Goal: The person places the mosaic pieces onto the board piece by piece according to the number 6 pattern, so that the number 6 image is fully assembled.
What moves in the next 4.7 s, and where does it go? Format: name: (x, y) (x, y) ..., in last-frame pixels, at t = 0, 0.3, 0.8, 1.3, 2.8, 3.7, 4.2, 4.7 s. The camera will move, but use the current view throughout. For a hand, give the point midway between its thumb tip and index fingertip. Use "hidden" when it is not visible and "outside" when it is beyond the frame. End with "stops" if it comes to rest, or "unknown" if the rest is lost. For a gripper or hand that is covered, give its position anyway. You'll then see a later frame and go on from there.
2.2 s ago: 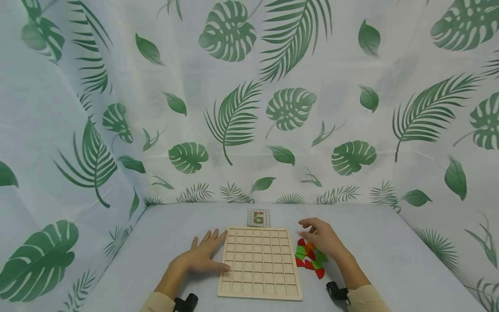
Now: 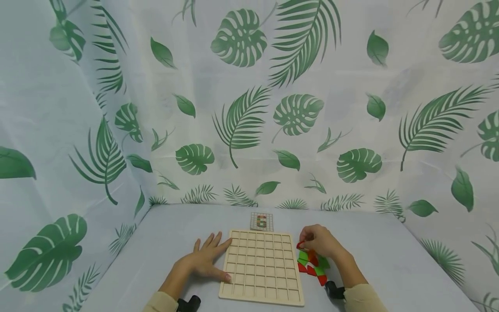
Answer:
red quarter-circle mosaic piece: (300, 245) (292, 232) (275, 227) (263, 230) (252, 242) stops
right hand: (308, 243) (300, 229) (281, 226) (271, 226) (259, 239) (259, 244) (260, 244) (261, 240)

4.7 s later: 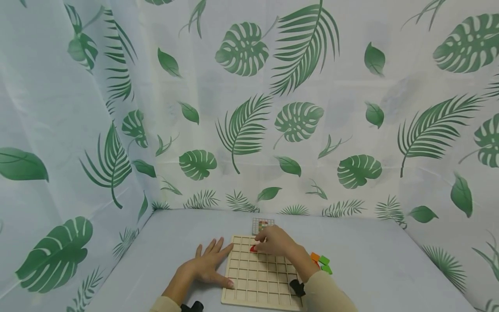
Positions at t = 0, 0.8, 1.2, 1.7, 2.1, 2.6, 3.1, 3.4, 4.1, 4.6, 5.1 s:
orange square mosaic piece: (315, 257) (315, 257) (315, 257) (314, 256) (314, 256) (313, 256) (313, 254) (310, 253) (305, 245) (292, 239) (280, 239)
right hand: (263, 244) (292, 233) (306, 245) (310, 251) (317, 253) (321, 256) (321, 255) (318, 254) (313, 247) (300, 241) (288, 240)

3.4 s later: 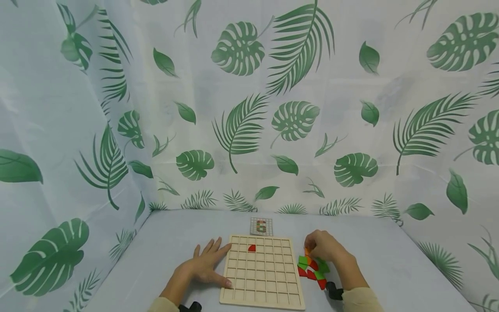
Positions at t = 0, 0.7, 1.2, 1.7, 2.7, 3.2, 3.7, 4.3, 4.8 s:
orange square mosaic piece: (308, 251) (303, 244) (289, 238) (278, 238) (262, 244) (260, 247) stops
right hand: (315, 252) (310, 245) (297, 240) (286, 239) (269, 245) (268, 247) stops

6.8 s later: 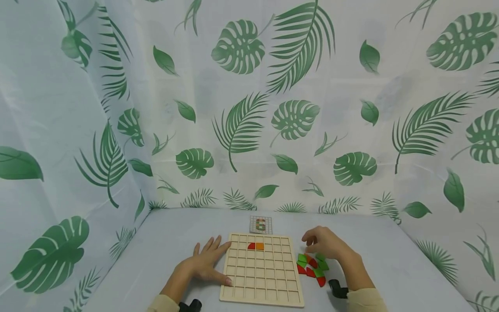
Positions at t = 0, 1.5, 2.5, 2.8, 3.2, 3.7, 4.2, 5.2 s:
red quarter-circle mosaic piece: (313, 263) (311, 261) (306, 246) (301, 241) (290, 238) (281, 238) (277, 240) (270, 244)
right hand: (311, 246) (318, 261) (314, 246) (307, 240) (296, 237) (288, 237) (284, 238) (276, 241)

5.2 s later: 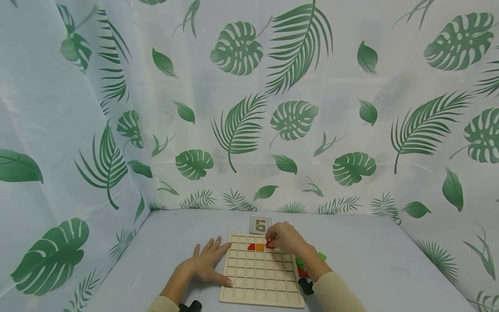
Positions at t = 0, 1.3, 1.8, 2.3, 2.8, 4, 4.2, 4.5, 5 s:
right hand: (276, 241) (275, 247) (275, 249) (278, 243) (289, 241) (305, 260) (306, 262) (306, 262) (305, 258)

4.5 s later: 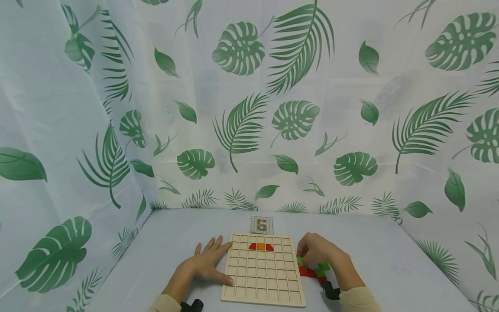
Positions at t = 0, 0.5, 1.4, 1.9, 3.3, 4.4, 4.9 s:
green square mosaic piece: (300, 259) (299, 257) (285, 233) (278, 234) (253, 246) (252, 253) (251, 254)
right hand: (308, 262) (307, 258) (291, 235) (283, 236) (263, 248) (260, 255) (259, 256)

